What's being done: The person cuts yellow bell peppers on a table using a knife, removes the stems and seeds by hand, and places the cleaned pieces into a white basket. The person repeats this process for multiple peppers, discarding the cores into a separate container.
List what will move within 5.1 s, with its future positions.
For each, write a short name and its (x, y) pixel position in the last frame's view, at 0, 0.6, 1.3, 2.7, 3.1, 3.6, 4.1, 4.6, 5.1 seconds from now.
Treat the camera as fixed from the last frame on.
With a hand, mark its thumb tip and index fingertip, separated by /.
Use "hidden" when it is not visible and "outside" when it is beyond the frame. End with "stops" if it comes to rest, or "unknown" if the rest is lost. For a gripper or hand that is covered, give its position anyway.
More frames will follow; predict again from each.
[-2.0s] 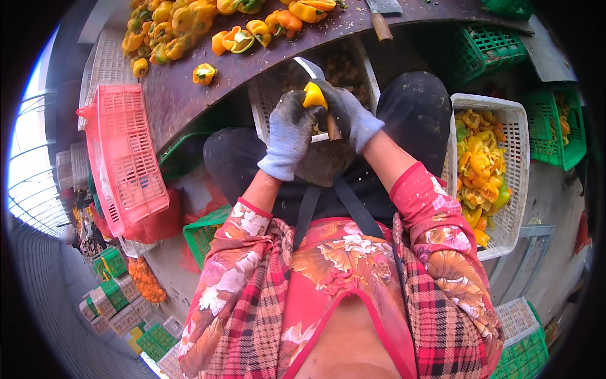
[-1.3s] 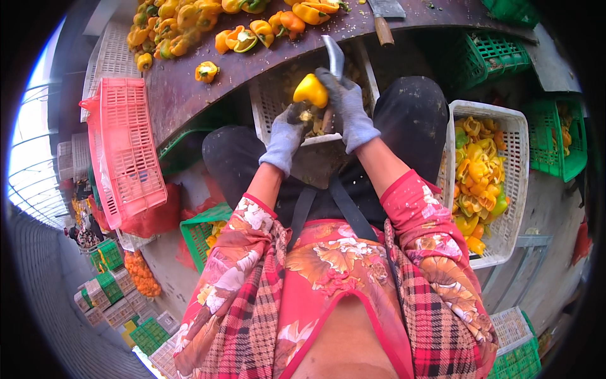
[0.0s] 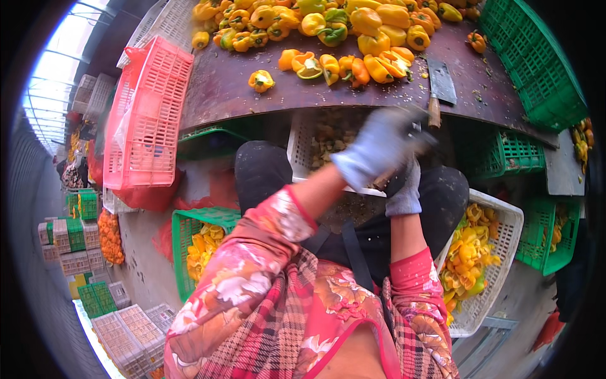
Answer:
small curved knife with wooden handle: (393, 124) (376, 138) (443, 79) stops
yellow bell pepper half: (261, 81) (257, 88) (339, 84) (369, 126) (364, 117) (369, 113) (342, 107) (483, 174) hidden
left hand: (415, 142)/(420, 126) (265, 81)/(258, 82) (329, 83)/(335, 73) (365, 143)/(360, 120) (362, 131)/(353, 116) (341, 135)/(335, 109) (308, 95)/(339, 92) (443, 171)/(453, 157) (310, 81)/(300, 73)
right hand: (397, 139)/(388, 141) (376, 133)/(372, 137) (393, 62)/(388, 56) (352, 117)/(347, 105) (351, 119)/(361, 101) (354, 120)/(362, 93) (352, 118)/(359, 88) (359, 97)/(345, 105) (371, 97)/(361, 104)

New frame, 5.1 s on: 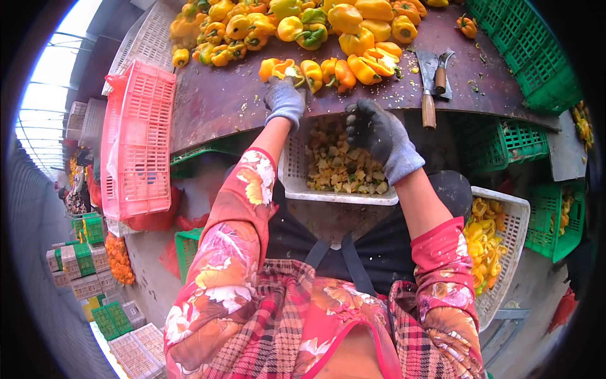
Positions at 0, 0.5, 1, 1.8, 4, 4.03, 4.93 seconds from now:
orange-green bell pepper half: (291, 74) (346, 118) (352, 123) (500, 171) hidden hidden hidden
orange-yellow bell pepper half: (270, 69) (270, 69) (270, 69) (270, 69) (298, 65) (299, 68) (369, 142)
left hand: (299, 86)/(287, 79) (329, 139)/(331, 123) (352, 129)/(355, 121) (320, 108)/(303, 92) (305, 78)/(281, 62) (316, 81)/(285, 61) (368, 159)/(364, 131)
right hand: (363, 100)/(352, 109) (362, 94)/(341, 98) (339, 116)/(338, 103) (509, 159)/(507, 150) (428, 123)/(409, 115) (401, 108)/(375, 105) (360, 131)/(355, 122)

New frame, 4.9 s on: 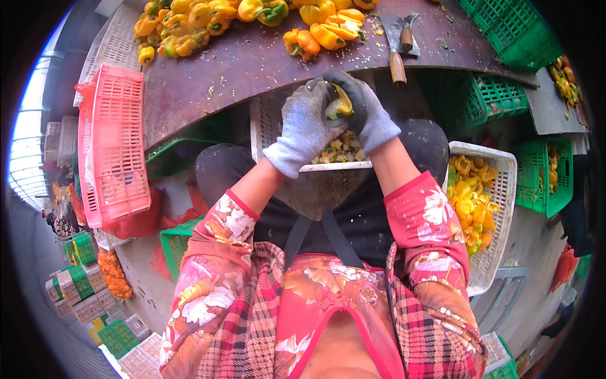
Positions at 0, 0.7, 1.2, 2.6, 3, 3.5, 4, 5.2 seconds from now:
orange-yellow bell pepper half: (339, 102) (331, 109) (444, 98) hidden hidden hidden hidden hidden
orange bell pepper half with green stem: (293, 42) (293, 42) (293, 42) (329, 103) (330, 98) (338, 102) (341, 90) (340, 88)
left hand: (341, 119)/(333, 91) (324, 117)/(324, 103) (297, 81)/(284, 61) (333, 119)/(326, 99) (357, 122)/(340, 93) (346, 125)/(340, 111) (347, 102)/(347, 91) (318, 94)/(312, 90)
right hand: (329, 92)/(322, 84) (321, 93)/(315, 94) (464, 82)/(456, 69) (317, 83)/(309, 89) (329, 75)/(324, 78) (333, 81)/(325, 83) (339, 78)/(335, 77) (324, 97)/(338, 72)

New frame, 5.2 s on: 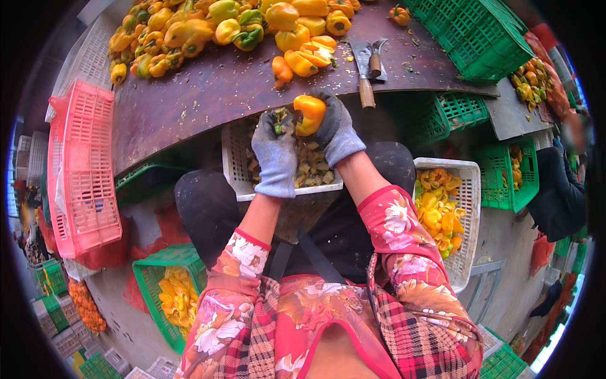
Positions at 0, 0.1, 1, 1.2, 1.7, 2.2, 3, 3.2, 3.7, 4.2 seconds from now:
orange bell pepper half with green stem: (309, 114) (312, 112) (436, 212) hidden hidden hidden hidden hidden hidden hidden
orange bell pepper half: (281, 71) (281, 71) (276, 69) (288, 79) (317, 129) (309, 117) (455, 148) (456, 167) (446, 186) hidden
large yellow bell pepper half: (300, 63) (300, 63) (300, 63) (300, 63) (300, 63) (300, 63) (300, 63) (300, 63) (293, 51) (278, 78)
yellow-orange bell pepper half: (316, 54) (316, 54) (316, 54) (316, 54) (316, 54) (316, 54) (316, 54) (316, 54) (300, 59) (273, 70)
left hand: (291, 121)/(285, 117) (276, 116)/(271, 112) (285, 79)/(275, 68) (299, 97)/(290, 82) (322, 150)/(321, 129) (284, 125)/(288, 116) (303, 121)/(299, 115) (297, 95)/(300, 72) (293, 76)/(290, 61) (262, 76)/(268, 70)
right hand: (295, 123)/(308, 98) (301, 110)/(302, 95) (451, 190)/(459, 186) (413, 123)/(411, 111) (297, 132)/(296, 110) (326, 91)/(310, 105) (471, 137)/(460, 132) (472, 158)/(464, 153) (464, 187)/(460, 185) (367, 90)/(356, 91)

